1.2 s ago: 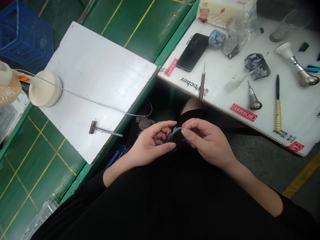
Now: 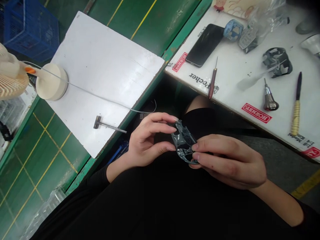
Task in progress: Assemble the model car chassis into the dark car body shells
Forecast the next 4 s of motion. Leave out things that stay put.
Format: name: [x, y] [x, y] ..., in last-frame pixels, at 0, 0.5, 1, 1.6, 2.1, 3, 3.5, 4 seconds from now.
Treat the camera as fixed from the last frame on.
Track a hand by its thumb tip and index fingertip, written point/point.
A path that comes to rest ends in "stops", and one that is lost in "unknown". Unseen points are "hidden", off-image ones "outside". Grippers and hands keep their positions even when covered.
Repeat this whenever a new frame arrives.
dark model car body shell: [185, 143] [193, 140] [186, 135] [162, 118] [153, 121] [150, 127] [152, 126] [153, 124]
screwdriver with bulbous silver handle: [269, 97] [269, 97] [269, 97] [273, 97] [202, 123] [174, 132] [173, 131] [177, 130]
left hand: [175, 146]/[177, 130] [183, 137]/[185, 139] [185, 137]/[186, 131] [175, 127]/[169, 109] [168, 131]/[158, 117] [147, 138]/[157, 125] [151, 139]/[158, 122] [153, 136]/[159, 120]
right hand: [194, 160]/[194, 165] [205, 142]/[204, 140] [202, 127]/[196, 121] [264, 98]/[271, 102] [201, 126]/[200, 116] [172, 132]/[168, 127] stops

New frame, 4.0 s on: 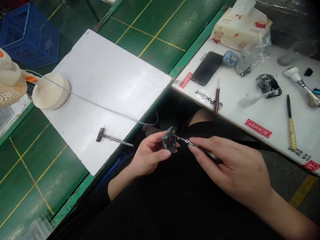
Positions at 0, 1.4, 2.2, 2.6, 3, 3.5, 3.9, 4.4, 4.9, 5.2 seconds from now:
dark model car body shell: [170, 140] [166, 141] [172, 140] [182, 140] [196, 139] [207, 140] [211, 141] [219, 144] [212, 138] [215, 138]
screwdriver with bulbous silver handle: [200, 148] [199, 149] [193, 141] [202, 141] [206, 140] [212, 140] [215, 142] [220, 143] [266, 127] [272, 114]
left hand: [172, 154]/[174, 135] [170, 156]/[172, 139] [173, 154]/[170, 132] [178, 152]/[174, 132] [187, 153]/[182, 131] [194, 153]/[188, 131] [197, 155]/[190, 132] [203, 158]/[195, 134] [199, 145]/[192, 130] [199, 140]/[193, 131]
right hand: [193, 147]/[189, 143] [190, 147]/[186, 143] [191, 142]/[183, 136] [199, 141]/[191, 137] [205, 140]/[200, 132] [209, 141]/[206, 136] [214, 142]/[208, 137] [221, 143]/[214, 138] [259, 128]/[263, 121] [273, 113]/[270, 108]

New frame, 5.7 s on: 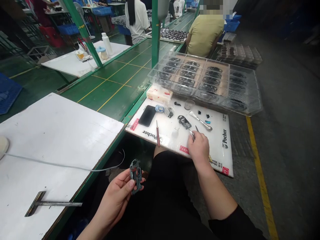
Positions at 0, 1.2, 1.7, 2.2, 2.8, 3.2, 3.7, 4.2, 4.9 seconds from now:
dark model car body shell: [136, 176] [144, 172] [146, 166] [134, 126] stops
small dark model car door piece: hidden hidden [158, 163] [166, 164] [163, 167] [141, 176] [127, 184] [124, 184] [52, 229]
left hand: [137, 177]/[138, 169] [142, 176]/[149, 165] [146, 167]/[148, 159] [135, 124]/[131, 123] [133, 124]/[130, 125] [138, 185]/[142, 171] [127, 185]/[127, 178] [126, 188]/[123, 181] [52, 228]/[55, 226]
right hand: [188, 134]/[192, 132] [154, 169]/[147, 166] [161, 164]/[157, 162] [168, 164]/[166, 162] [164, 167]/[163, 167] [146, 176]/[139, 177] [131, 185]/[121, 187] [128, 186]/[118, 190] [88, 198]/[86, 192]

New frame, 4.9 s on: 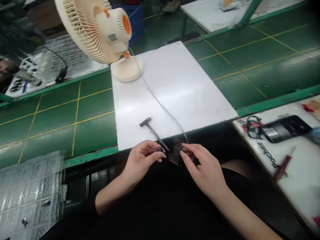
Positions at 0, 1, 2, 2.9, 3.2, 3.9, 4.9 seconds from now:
small dark model car door piece: [161, 150] [105, 162] stops
small metal hammer: [154, 132] [138, 151] [116, 158] stops
left hand: [165, 152]/[160, 149] [106, 164]/[106, 162] [108, 162]/[109, 160] stops
right hand: [183, 152]/[180, 145] [139, 163]/[144, 158] [123, 162]/[121, 156] [123, 160]/[117, 156] stops

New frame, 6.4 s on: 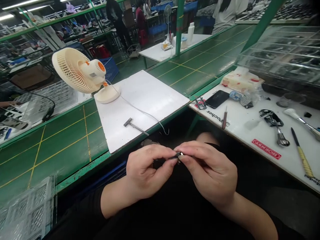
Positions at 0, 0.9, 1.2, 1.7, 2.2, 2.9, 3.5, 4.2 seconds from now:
dark model car body shell: [201, 103] [201, 103] [201, 103] [198, 103] [185, 130] [187, 128] [189, 129] [190, 131]
small dark model car door piece: [178, 155] [205, 145] [222, 144] [240, 152] [222, 133] [196, 125] [195, 125] [195, 130]
left hand: [177, 161]/[178, 158] [201, 146]/[206, 142] [222, 149]/[221, 144] [202, 99]/[196, 98] [189, 131]/[186, 129] [186, 132]/[189, 124] [186, 135]/[189, 128] [190, 137]/[192, 128]
right hand: [179, 154]/[178, 153] [210, 144]/[208, 142] [227, 144]/[226, 143] [250, 146]/[232, 148] [221, 132]/[214, 133] [199, 127]/[197, 123] [199, 125]/[195, 123] [197, 133]/[193, 128]

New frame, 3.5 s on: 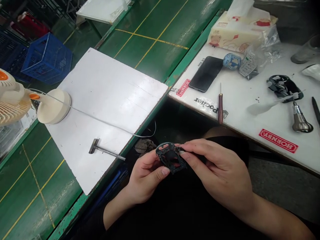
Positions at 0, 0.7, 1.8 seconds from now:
dark model car body shell: [171, 158] [173, 159] [182, 169]
small dark model car door piece: [179, 151] [180, 158] [189, 161]
left hand: [169, 168]/[171, 149] [175, 172]/[176, 150] [179, 176]/[186, 159]
right hand: [185, 150]/[177, 149] [185, 162]/[176, 154] [186, 161]/[187, 160]

